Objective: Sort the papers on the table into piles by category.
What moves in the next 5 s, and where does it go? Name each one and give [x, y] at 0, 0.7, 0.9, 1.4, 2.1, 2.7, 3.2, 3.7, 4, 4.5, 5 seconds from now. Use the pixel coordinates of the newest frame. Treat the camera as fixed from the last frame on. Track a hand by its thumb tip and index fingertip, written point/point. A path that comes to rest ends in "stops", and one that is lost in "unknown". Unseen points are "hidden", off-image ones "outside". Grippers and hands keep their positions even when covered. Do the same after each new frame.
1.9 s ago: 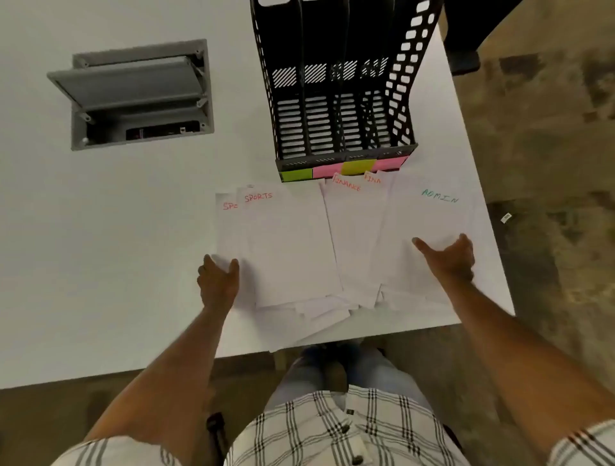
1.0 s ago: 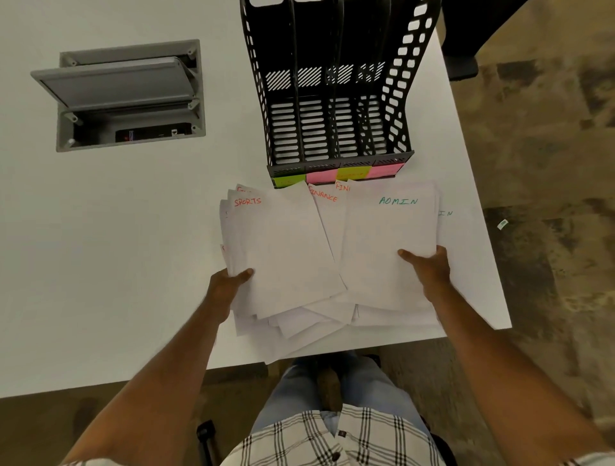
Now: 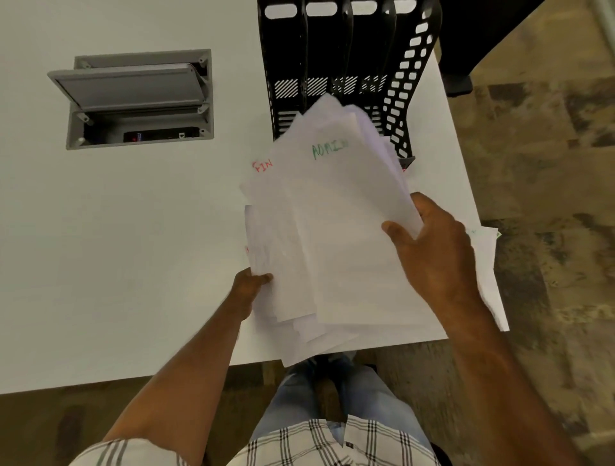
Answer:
stack of labelled white papers: [298, 274] [304, 271] [305, 271] [303, 269] [297, 270] [302, 275] [306, 275] [307, 276] [310, 275] [303, 288] [312, 275]
white sheet marked ADMIN: hidden [453, 278] [453, 278] [453, 278] [453, 278] [454, 277] [408, 275] [403, 276] [394, 273] [322, 244] [318, 278]
white sheet marked FINANCE: hidden hidden hidden hidden [323, 263] [308, 275] [311, 277] [315, 277] [317, 275] hidden hidden
white sheet marked ADMIN: [351, 226] [312, 262] [312, 262] [308, 262] hidden hidden hidden hidden hidden hidden hidden
left hand: [272, 278]/[270, 272] [273, 266]/[266, 266] [273, 266]/[263, 267] [272, 270]/[263, 267] [270, 274]/[266, 272] [270, 276]/[260, 269] [272, 275]/[263, 272] [282, 272]/[270, 270] [282, 277]/[271, 274] [281, 278]/[276, 278] [280, 265]/[273, 267]
right hand: [383, 221]/[395, 202] [333, 253]/[345, 252] [351, 253]/[347, 263] [347, 248]/[362, 239] [305, 273]/[311, 267] [452, 272]/[489, 283] [403, 266]/[425, 260] [388, 267]/[412, 269] [392, 266]/[405, 261] [356, 238]/[367, 221] [366, 274]/[393, 266]

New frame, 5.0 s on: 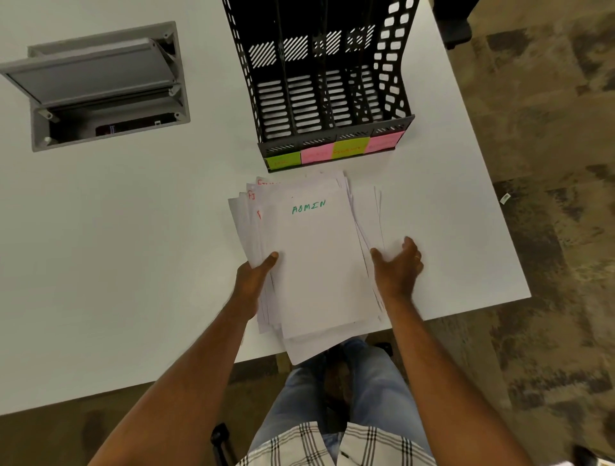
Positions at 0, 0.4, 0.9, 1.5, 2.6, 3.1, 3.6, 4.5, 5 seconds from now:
stack of labelled white papers: [312, 259] [315, 258] [318, 257] [317, 209] [326, 199] [331, 211] [323, 285] [319, 274] [324, 267]
white sheet marked ADMIN: [319, 261] [321, 258] [323, 257] [322, 227] [324, 210] [330, 221] [325, 289] [418, 243] [467, 221]
left hand: [276, 252]/[269, 255] [291, 262]/[283, 259] [296, 267]/[290, 262] [281, 236]/[278, 219] [291, 223]/[268, 190] [289, 233]/[288, 228] [285, 290]/[283, 289] [286, 286]/[279, 284] [294, 281]/[289, 279]
right hand: [371, 252]/[400, 240] [352, 249]/[370, 247] [345, 250]/[360, 243] [350, 222]/[357, 197] [364, 227]/[378, 208] [366, 219]/[379, 207] [359, 274]/[368, 276] [457, 240]/[476, 220] [420, 252]/[438, 225]

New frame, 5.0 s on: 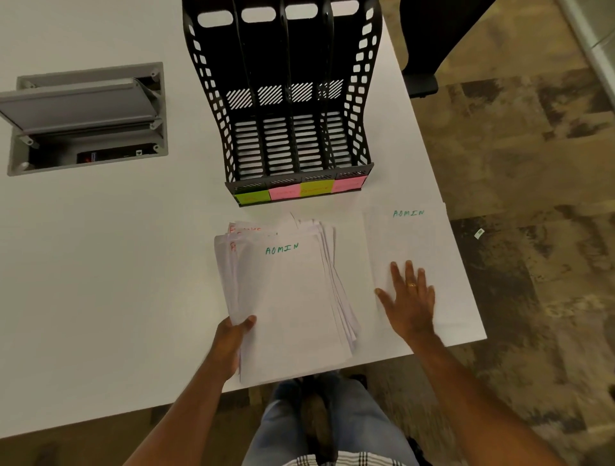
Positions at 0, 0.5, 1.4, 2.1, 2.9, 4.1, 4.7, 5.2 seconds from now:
stack of labelled white papers: [286, 303] [283, 301] [288, 296] [289, 295] [255, 300] [219, 300] [186, 300] [177, 298]
white sheet marked ADMIN: [290, 307] [288, 305] [410, 264] [399, 277] [406, 276] stops
white sheet marked FINANCE: hidden hidden [292, 299] [295, 299] [257, 304] [237, 299] [291, 292] [263, 299]
white sheet marked ADMIN: hidden hidden hidden hidden hidden hidden [193, 305] [180, 302]
left hand: [255, 316]/[251, 314] [254, 317]/[250, 316] [257, 309]/[247, 307] [256, 309]/[247, 306] [220, 315]/[223, 314] [181, 315]/[184, 313] [146, 319]/[148, 316] [137, 319]/[142, 315]
right hand: [380, 291]/[398, 265] [332, 301]/[331, 303] [444, 274]/[455, 270] [438, 282]/[441, 262] [302, 296]/[312, 294] [294, 296]/[293, 295] [336, 312]/[335, 282] [215, 297]/[223, 288]

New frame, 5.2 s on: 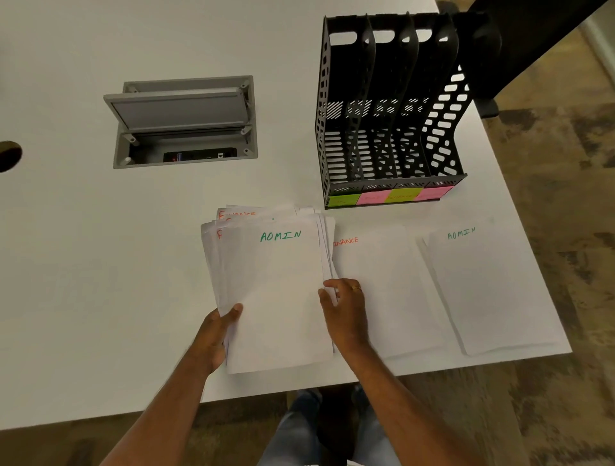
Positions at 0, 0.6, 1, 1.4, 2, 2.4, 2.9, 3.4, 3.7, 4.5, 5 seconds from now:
stack of labelled white papers: [274, 290] [297, 291] [342, 291] [353, 292] [331, 295] [280, 293] [230, 267] [275, 289] [282, 291] [270, 286] [275, 287]
white sheet marked ADMIN: [278, 294] [335, 285] [475, 277] [487, 284] stops
white sheet marked HR: hidden hidden [347, 295] [358, 294] [340, 297] [372, 266] [296, 298] hidden hidden hidden hidden
white sheet marked FINANCE: hidden hidden hidden hidden hidden [282, 294] [221, 270] [278, 291] [283, 293] [386, 267] [385, 287]
left hand: [240, 307]/[241, 304] [276, 307]/[274, 303] [307, 309]/[303, 306] [319, 311]/[316, 307] [298, 316]/[294, 313] [253, 320]/[254, 318] [220, 307]/[233, 300] [240, 314]/[240, 311] [248, 313]/[246, 312] [242, 313]/[241, 308] [242, 313]/[240, 308]
right hand: [322, 289]/[326, 282] [396, 284]/[400, 284] [509, 283]/[521, 282] [444, 279]/[445, 271] [388, 286]/[389, 288] [418, 274]/[417, 274] [323, 303]/[327, 292] [369, 285]/[363, 275] [333, 282]/[332, 273] [424, 273]/[429, 275] [407, 284]/[419, 271]

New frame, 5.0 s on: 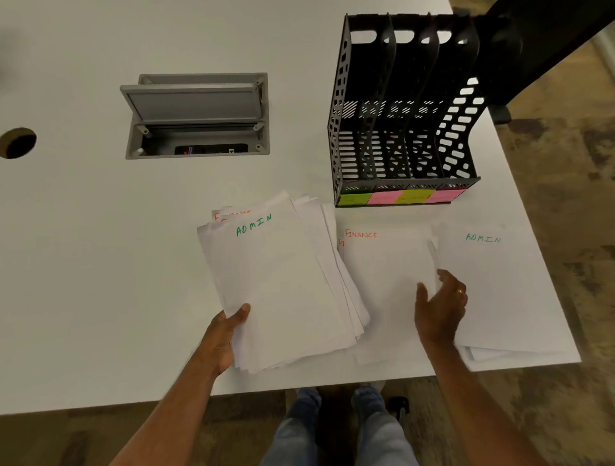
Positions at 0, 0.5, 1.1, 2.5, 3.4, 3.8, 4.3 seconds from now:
stack of labelled white papers: [283, 283] [308, 284] [342, 279] [257, 282] [211, 288] [215, 279] [203, 276]
white sheet marked ADMIN: [281, 283] [304, 284] [486, 272] [486, 286] stops
white sheet marked HR: hidden hidden [345, 283] [356, 253] [282, 273] [269, 265] [318, 296]
white sheet marked SPORTS: hidden hidden hidden [312, 252] [238, 273] [220, 272] [216, 273]
white sheet marked HR: hidden hidden hidden [257, 282] [213, 288] hidden hidden
left hand: [249, 308]/[247, 302] [275, 304]/[273, 299] [309, 299]/[305, 294] [232, 300]/[235, 295] [188, 303]/[192, 300] [197, 298]/[204, 295] [164, 305]/[175, 302]
right hand: [418, 285]/[429, 272] [350, 280]/[357, 281] [532, 288]/[535, 296] [402, 265]/[403, 265] [337, 264]/[335, 259] [329, 266]/[326, 265] [360, 293]/[361, 297]

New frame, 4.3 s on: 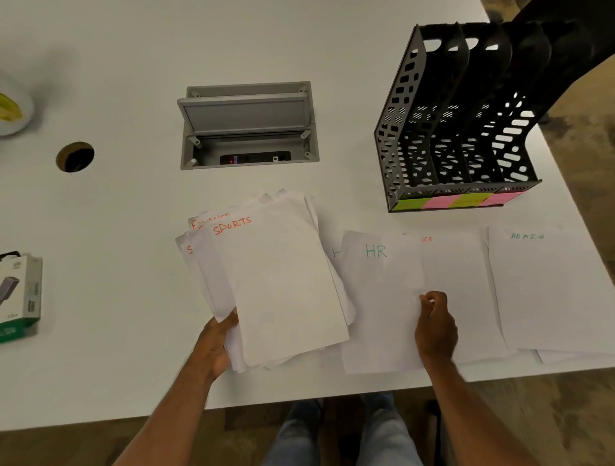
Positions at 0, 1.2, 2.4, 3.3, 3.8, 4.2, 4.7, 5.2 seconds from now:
stack of labelled white papers: [269, 283] [247, 261] [277, 284] [275, 281] [276, 284] [278, 284] [278, 287] [266, 278]
white sheet marked SPORTS: [281, 281] [353, 258] hidden hidden hidden hidden hidden hidden
white sheet marked HR: hidden [249, 265] [277, 286] [275, 284] [277, 286] [279, 286] [280, 289] [371, 245]
left hand: [236, 312]/[243, 310] [232, 304]/[242, 300] [253, 308]/[255, 302] [251, 308]/[253, 300] [252, 309]/[254, 302] [254, 311]/[256, 302] [254, 312]/[255, 304] [246, 310]/[247, 301]
right hand: [429, 298]/[429, 302] [390, 271]/[393, 276] [330, 281]/[334, 274] [324, 284]/[327, 269] [315, 287]/[326, 283] [326, 284]/[337, 267] [321, 285]/[328, 273] [408, 269]/[409, 267]

